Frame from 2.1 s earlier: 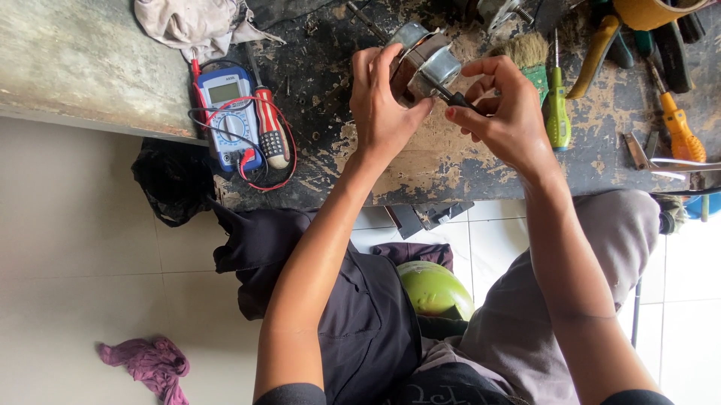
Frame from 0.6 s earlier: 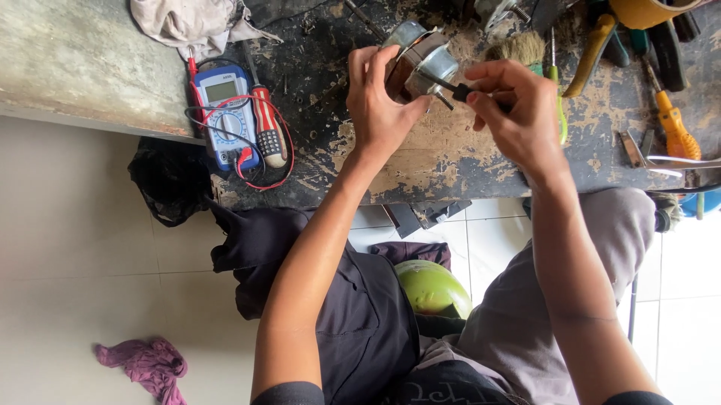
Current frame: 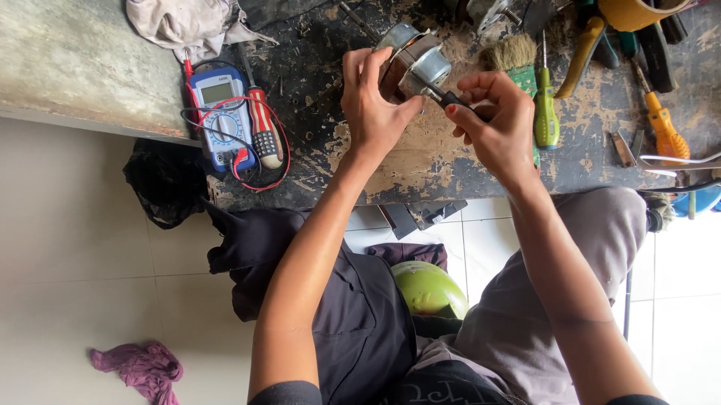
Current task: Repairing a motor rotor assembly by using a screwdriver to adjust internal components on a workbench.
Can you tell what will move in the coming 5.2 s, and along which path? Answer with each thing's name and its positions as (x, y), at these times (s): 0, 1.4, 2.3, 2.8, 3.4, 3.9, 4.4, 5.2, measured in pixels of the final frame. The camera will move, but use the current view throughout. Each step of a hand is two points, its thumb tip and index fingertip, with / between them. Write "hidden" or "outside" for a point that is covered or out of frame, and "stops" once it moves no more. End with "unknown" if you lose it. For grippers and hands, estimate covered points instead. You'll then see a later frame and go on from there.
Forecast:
black-handled screwdriver: (449, 100) (447, 108) (446, 104) (454, 101) (450, 102) (449, 105) (457, 111) (462, 111)
left hand: (417, 94)/(388, 54) (413, 95)/(386, 47) (423, 87)/(420, 59) (424, 85)/(421, 65) (426, 86)/(376, 30) (428, 88)/(388, 37) (425, 98)/(398, 47) (431, 101)/(406, 50)
right hand: (449, 108)/(461, 89) (453, 106)/(450, 96) (446, 102)/(455, 83) (466, 123)/(483, 106) (468, 131)/(478, 114) (461, 130)/(465, 118) (472, 124)/(467, 123) (471, 117)/(469, 129)

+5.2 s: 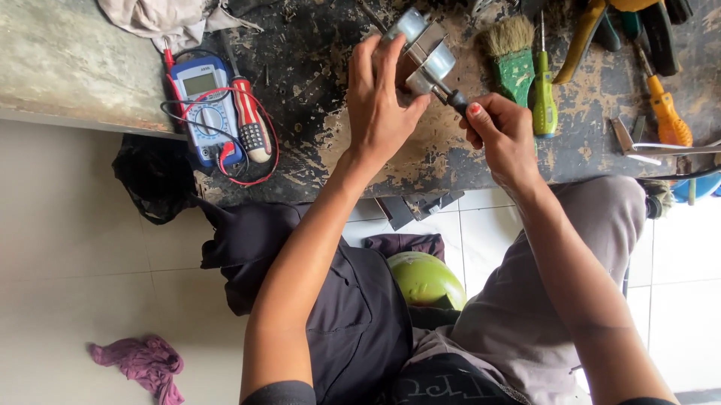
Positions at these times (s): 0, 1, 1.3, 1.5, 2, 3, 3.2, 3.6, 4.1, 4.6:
left hand: (425, 90)/(397, 36) (428, 93)/(405, 40) (430, 94)/(405, 40) (430, 94)/(405, 40) (430, 95)/(408, 41) stops
right hand: (466, 107)/(464, 119) (459, 111)/(454, 121) (451, 121)/(464, 114) (460, 110)/(460, 120) (458, 112)/(458, 119) (457, 114)/(459, 117) (451, 123)/(465, 107) (458, 112)/(462, 116) stops

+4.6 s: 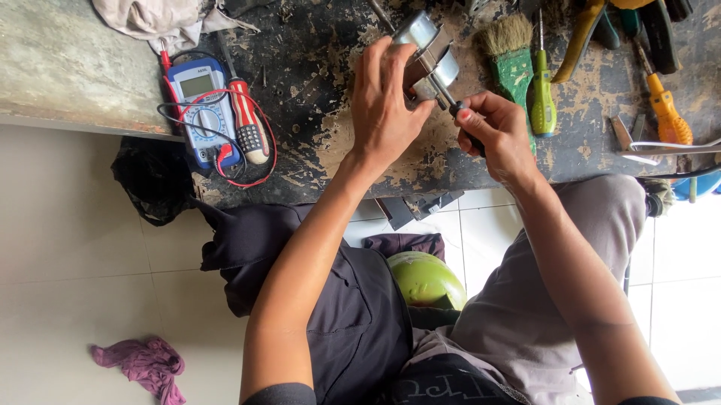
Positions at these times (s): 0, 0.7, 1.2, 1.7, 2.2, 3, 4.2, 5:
silver fan motor: (422, 55) (423, 56) (407, 68) (398, 66) stops
black-handled screwdriver: (457, 109) (459, 109) (441, 115) (430, 111) (444, 104) (433, 116) stops
left hand: (432, 95)/(409, 44) (431, 94)/(409, 45) (409, 106)/(380, 66) (406, 112)/(369, 75) (364, 88)/(361, 72) (371, 80)/(359, 67) (371, 81)/(359, 69) (369, 83)/(358, 73)
right hand: (457, 113)/(460, 116) (456, 125)/(464, 103) (445, 125)/(451, 109) (443, 116)/(439, 111) (446, 122)/(448, 104) (437, 128)/(438, 113) (442, 127)/(442, 115) (445, 128)/(444, 121)

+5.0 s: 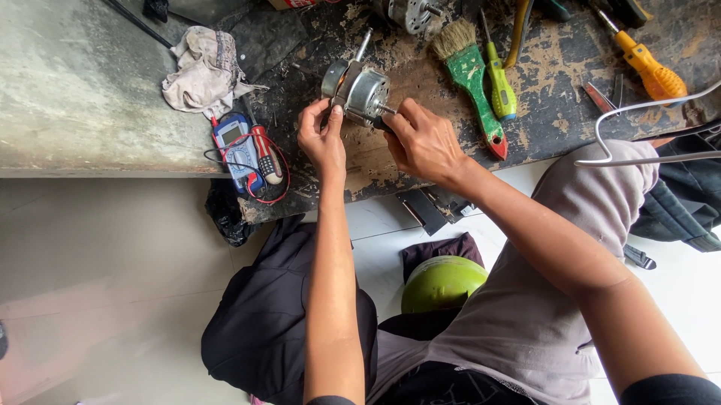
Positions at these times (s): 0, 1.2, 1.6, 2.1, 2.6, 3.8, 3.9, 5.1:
black-handled screwdriver: (382, 124) (381, 121) (383, 115) (386, 115) (384, 123) (388, 117) stops
left hand: (337, 107)/(329, 101) (339, 106)/(327, 97) (351, 110)/(329, 97) (351, 111)/(333, 100) (351, 116)/(330, 99) (345, 122)/(334, 101) (346, 123)/(334, 102) (342, 130)/(335, 103)
right hand: (391, 129)/(389, 123) (393, 130)/(390, 118) (391, 123)/(392, 118) (395, 125)/(400, 113) (392, 116)/(391, 132) (393, 123)/(396, 110) stops

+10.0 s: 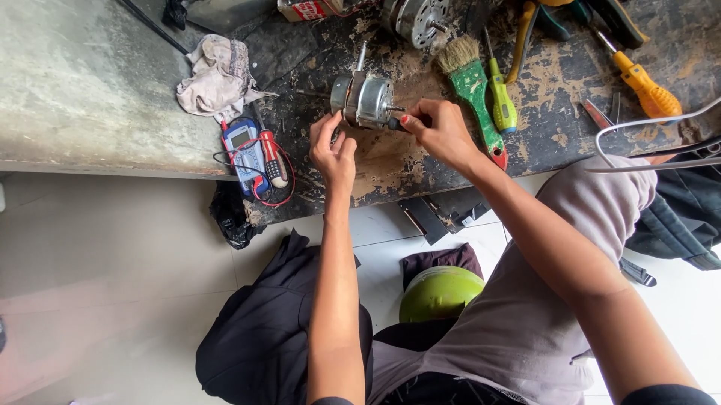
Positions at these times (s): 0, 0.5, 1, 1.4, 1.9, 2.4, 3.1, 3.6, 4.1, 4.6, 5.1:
right hand: (404, 123)/(405, 127) (402, 125)/(403, 131) (399, 126)/(401, 130) (398, 133)/(401, 125) (398, 132)/(401, 126) (398, 136)/(400, 128) (398, 133)/(398, 128) (398, 131)/(398, 129) (396, 133)/(398, 124) stops

